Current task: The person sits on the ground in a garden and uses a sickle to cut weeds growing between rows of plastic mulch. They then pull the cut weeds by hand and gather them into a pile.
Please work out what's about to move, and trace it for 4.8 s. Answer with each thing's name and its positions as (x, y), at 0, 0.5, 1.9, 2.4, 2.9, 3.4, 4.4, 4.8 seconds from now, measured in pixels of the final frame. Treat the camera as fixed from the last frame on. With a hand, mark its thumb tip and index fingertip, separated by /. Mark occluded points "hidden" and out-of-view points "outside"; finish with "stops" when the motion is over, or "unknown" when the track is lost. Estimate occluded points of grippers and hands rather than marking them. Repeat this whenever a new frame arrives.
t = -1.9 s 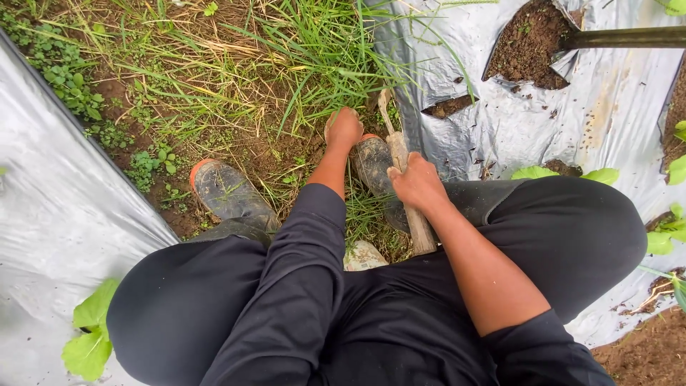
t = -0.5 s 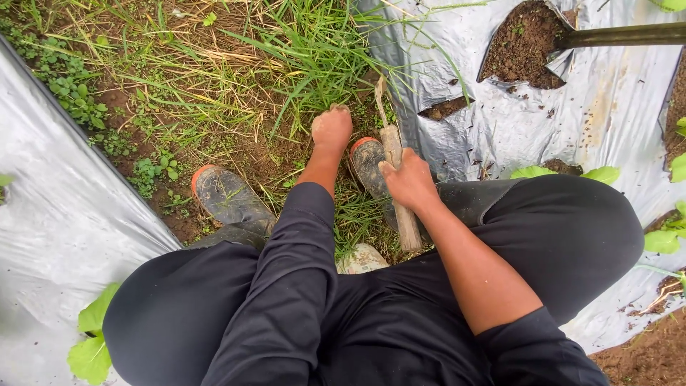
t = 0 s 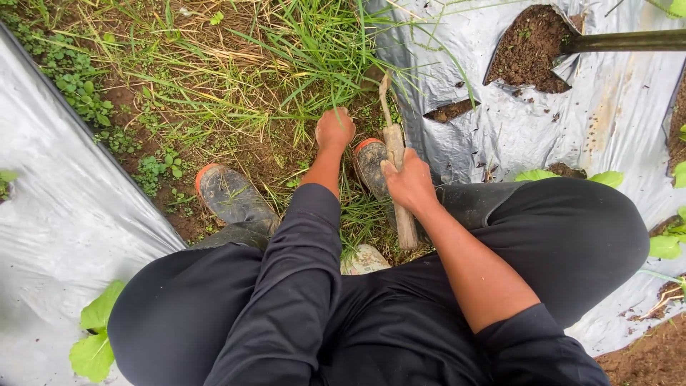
sickle with wooden handle: (396, 150) (394, 160) (436, 146) (521, 194) (513, 146) (467, 147) (439, 193) (457, 166)
bunch of cut grass and weeds: (364, 222) (364, 222) (339, 239) (345, 250) (345, 239) (339, 241) (342, 268) (360, 242)
left hand: (348, 122)/(346, 123) (347, 122)/(347, 125) (315, 198)/(316, 198) (341, 225)/(316, 234) (328, 181)/(310, 165) (314, 219)/(315, 221) (347, 239)/(322, 239) (331, 171)/(311, 165)
right hand: (388, 164)/(402, 158) (385, 172)/(397, 171) (420, 170)/(419, 164) (485, 216)/(508, 222) (480, 170)/(502, 174) (441, 175)/(466, 175) (415, 213)/(439, 212) (433, 203)/(457, 201)

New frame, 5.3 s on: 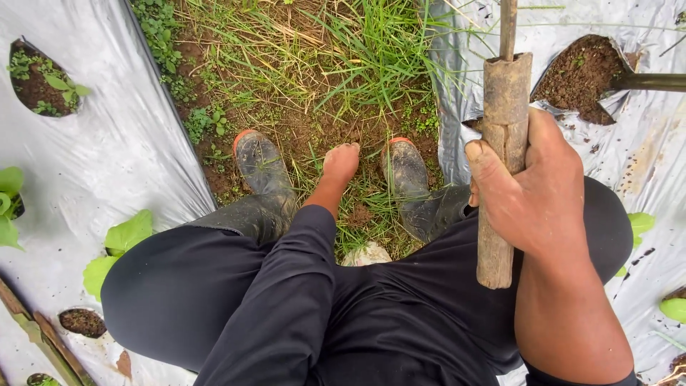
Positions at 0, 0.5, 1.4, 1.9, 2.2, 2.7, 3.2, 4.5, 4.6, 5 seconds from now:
sickle with wooden handle: (506, 102) (489, 117) (569, 138) (614, 106) (603, 92) (609, 87) (597, 87) (587, 88) (585, 87) (581, 89)
left hand: (345, 156)/(352, 151) (327, 163)/(335, 161) (383, 141)/(380, 139) (414, 119)/(400, 112) (399, 114)/(401, 108) (429, 101)/(422, 93) (415, 105)/(418, 100) (433, 95)/(429, 90) (431, 96)/(431, 92) (415, 109)/(420, 106)
right hand: (475, 144)/(499, 148) (464, 163)/(482, 162) (517, 170)/(542, 175) (563, 142)/(573, 146) (556, 126)/(565, 137) (560, 124)/(567, 131) (548, 120)/(559, 133) (540, 120)/(552, 136) (538, 120)/(551, 134) (535, 124)/(548, 136)

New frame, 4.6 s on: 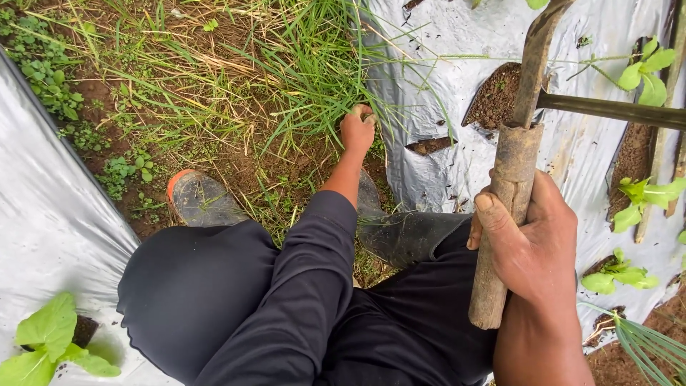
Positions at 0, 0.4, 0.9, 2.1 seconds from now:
left hand: (372, 118)/(372, 114) (358, 129)/(362, 127) (376, 130)/(371, 117) (366, 136)/(366, 123)

